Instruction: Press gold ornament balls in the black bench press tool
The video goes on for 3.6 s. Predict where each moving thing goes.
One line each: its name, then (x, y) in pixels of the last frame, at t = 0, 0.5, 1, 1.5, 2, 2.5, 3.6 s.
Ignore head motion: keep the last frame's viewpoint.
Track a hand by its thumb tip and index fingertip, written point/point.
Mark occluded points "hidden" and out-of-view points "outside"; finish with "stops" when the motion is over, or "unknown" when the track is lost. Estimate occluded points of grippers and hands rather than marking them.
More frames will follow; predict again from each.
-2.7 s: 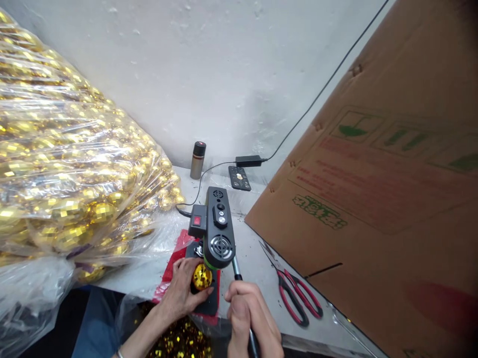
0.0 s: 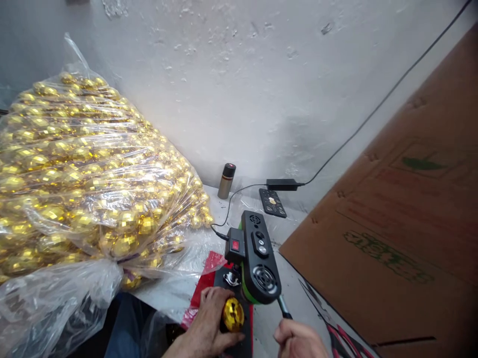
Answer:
gold faceted ornament ball: hidden hidden (200, 267) (225, 300) (231, 309) (233, 313) (233, 313)
left hand: (238, 346)/(234, 302) (184, 245)/(189, 243) (200, 260)/(202, 262) (227, 315)/(227, 286) (233, 321)/(233, 295) (232, 326)/(235, 299) (235, 328)/(237, 301)

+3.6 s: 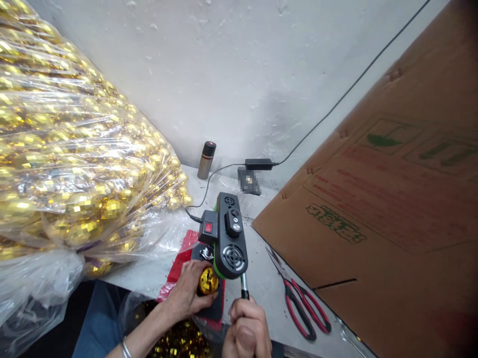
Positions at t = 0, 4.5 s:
bench press lever with black grip: (247, 320) (264, 324)
left hand: (210, 293)/(212, 270) (134, 233)/(129, 237)
right hand: (248, 323)/(228, 335) outside

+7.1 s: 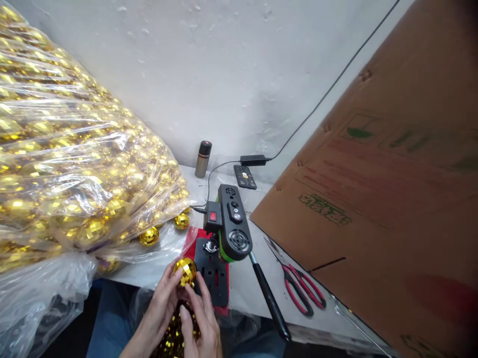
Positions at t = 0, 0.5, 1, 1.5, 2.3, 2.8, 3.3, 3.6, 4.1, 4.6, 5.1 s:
gold faceted ornament ball: (184, 271) (206, 266) (211, 272) (213, 271) (214, 271) (213, 272) (215, 269) (215, 269) hidden hidden hidden
gold faceted ornament ball: (149, 236) (149, 236) (149, 236) (149, 236) (149, 236) (149, 236) (149, 236) (149, 236) (153, 232) (178, 238) (182, 245)
bench press lever with black grip: (270, 299) (270, 299) (271, 303) (257, 307) (254, 303) (253, 301) (248, 298) (258, 298) (265, 304) (271, 300) (271, 299)
left hand: (181, 268)/(183, 258) (209, 273)/(202, 255) (215, 285)/(213, 260) (218, 279)/(214, 261) (218, 279)/(214, 262) (217, 280)/(215, 261) (218, 282)/(215, 260) (218, 284)/(214, 259) (160, 234)/(157, 224) (179, 240)/(176, 227) (187, 246)/(181, 234)
right hand: (185, 310)/(183, 288) (249, 292)/(273, 275) (255, 307)/(260, 279) (253, 295)/(239, 304) (253, 295)/(237, 304) (250, 296)/(234, 304) (244, 297)/(230, 306) (249, 282)/(239, 301) (254, 278)/(244, 298) (260, 273)/(249, 294) (259, 270)/(250, 294)

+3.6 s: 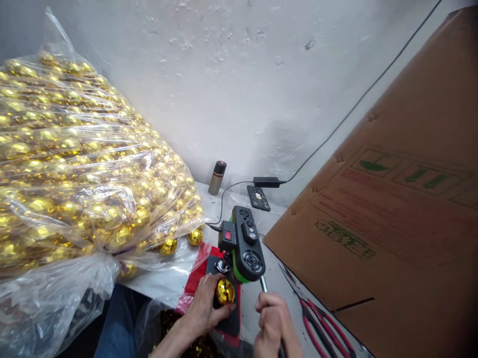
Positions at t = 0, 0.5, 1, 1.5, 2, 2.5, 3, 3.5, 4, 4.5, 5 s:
gold faceted ornament ball: (168, 245) (169, 243) (193, 252) (197, 260) (222, 288) (225, 292) (225, 291) (225, 290) (225, 292) (225, 292) (220, 312)
bench press lever with black grip: (273, 323) (280, 329) (287, 324) (287, 322) (293, 322) (290, 328) (271, 332) (270, 331) (268, 334) (260, 332) (287, 323)
left hand: (228, 309)/(225, 280) (173, 246)/(172, 236) (192, 254)/(189, 241) (200, 262)/(193, 248) (222, 296)/(214, 275) (224, 303)/(220, 281) (224, 305)/(222, 286) (224, 307)/(222, 285) (224, 307)/(223, 282) (225, 308)/(223, 282) (222, 336)/(218, 293)
right hand: (264, 304)/(253, 324) (269, 300)/(259, 320) (275, 294)/(264, 314) (274, 291)/(265, 314) (277, 288)/(268, 312) (276, 296)/(267, 317) (266, 316)/(251, 327) (268, 316)/(250, 328) (266, 320)/(249, 329) (260, 325)/(242, 327) (276, 288)/(263, 309)

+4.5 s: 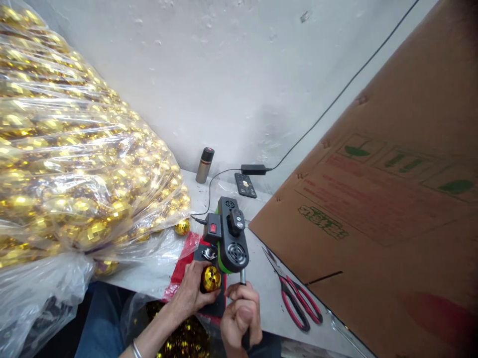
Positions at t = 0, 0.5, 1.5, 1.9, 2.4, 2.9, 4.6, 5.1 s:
gold faceted ornament ball: (211, 278) (205, 299) hidden hidden hidden hidden hidden hidden
gold faceted ornament ball: (182, 227) (182, 227) (201, 268) (207, 282) (210, 279) (209, 280) (197, 315) hidden
bench press lever with black grip: (244, 315) (272, 310) (275, 312) (273, 318) (263, 315) (255, 313) hidden hidden
left hand: (211, 292)/(210, 268) (208, 319)/(204, 280) (205, 273)/(198, 258) (206, 293)/(207, 270) (209, 291)/(210, 269) (210, 291)/(210, 272) (182, 281)/(180, 252) (167, 225)/(165, 227)
right hand: (245, 309)/(227, 311) (262, 277)/(248, 297) (261, 277)/(251, 300) (260, 281)/(249, 302) (257, 293)/(244, 312) (255, 305)/(237, 316) unknown

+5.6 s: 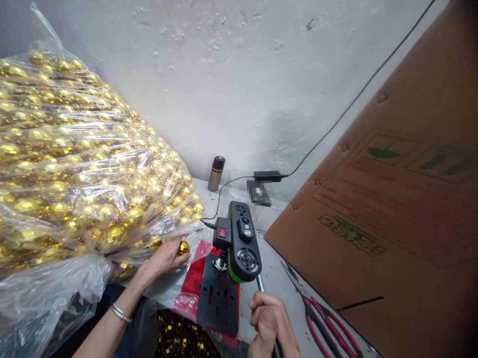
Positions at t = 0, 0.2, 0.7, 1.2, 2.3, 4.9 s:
gold faceted ornament ball: (182, 249) (193, 253) (212, 282) (222, 290) (221, 294) hidden
bench press lever with black grip: hidden (273, 328) (283, 328) (282, 329) (264, 326) hidden
left hand: (187, 251)/(187, 246) (200, 252)/(197, 248) (215, 293)/(213, 269) (223, 303)/(225, 282) (224, 309)/(224, 287) (190, 242)/(190, 241)

